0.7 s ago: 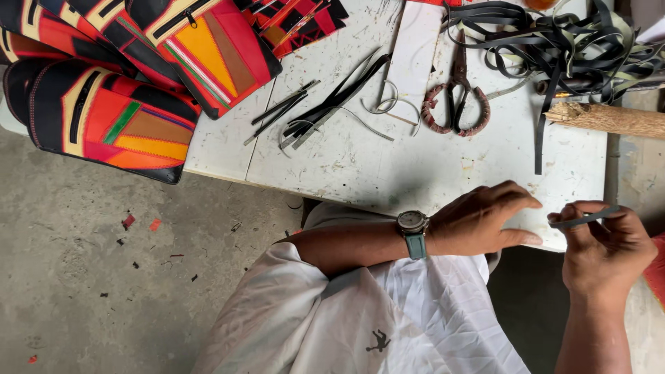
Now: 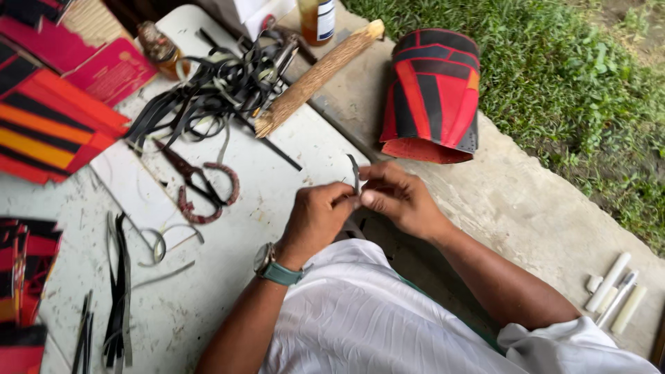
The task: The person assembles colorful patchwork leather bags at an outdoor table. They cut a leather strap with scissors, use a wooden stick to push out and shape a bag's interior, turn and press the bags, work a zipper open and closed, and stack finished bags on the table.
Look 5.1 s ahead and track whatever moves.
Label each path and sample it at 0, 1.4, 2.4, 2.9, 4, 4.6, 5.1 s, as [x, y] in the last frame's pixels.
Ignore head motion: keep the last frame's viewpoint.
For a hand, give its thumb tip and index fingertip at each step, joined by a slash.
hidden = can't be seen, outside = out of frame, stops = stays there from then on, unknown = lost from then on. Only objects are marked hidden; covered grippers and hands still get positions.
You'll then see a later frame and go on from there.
red and black patchwork leather bag: [431, 96] [441, 85] [445, 91] [433, 89] [431, 99] [429, 98] [443, 91]
left hand: [358, 198]/[352, 196] [440, 145]/[461, 114] [396, 149]/[397, 117] [376, 135]/[389, 110] [379, 180]/[383, 173] [387, 171]/[395, 159] [434, 140]/[473, 108]
right hand: [365, 197]/[361, 184] [434, 129]/[435, 115] [413, 148]/[412, 142] [403, 132]/[410, 110] [402, 133]/[413, 98] [398, 133]/[409, 98] [400, 114]/[402, 90]

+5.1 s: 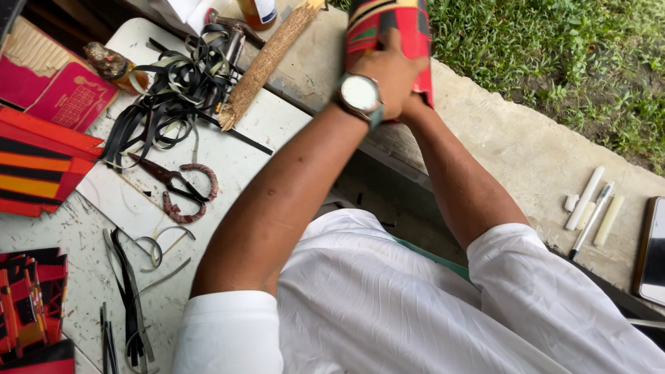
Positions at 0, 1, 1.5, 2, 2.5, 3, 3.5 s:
left hand: [392, 96]/[424, 55] [375, 85]/[399, 33] [382, 65]/[395, 28] [366, 69]/[390, 38] [362, 69]/[386, 39] stops
right hand: [359, 78]/[357, 54] [372, 89]/[382, 49] [393, 114]/[386, 99] [366, 108]/[363, 101] [357, 103]/[357, 101] [369, 115]/[362, 98] [363, 110]/[360, 98]

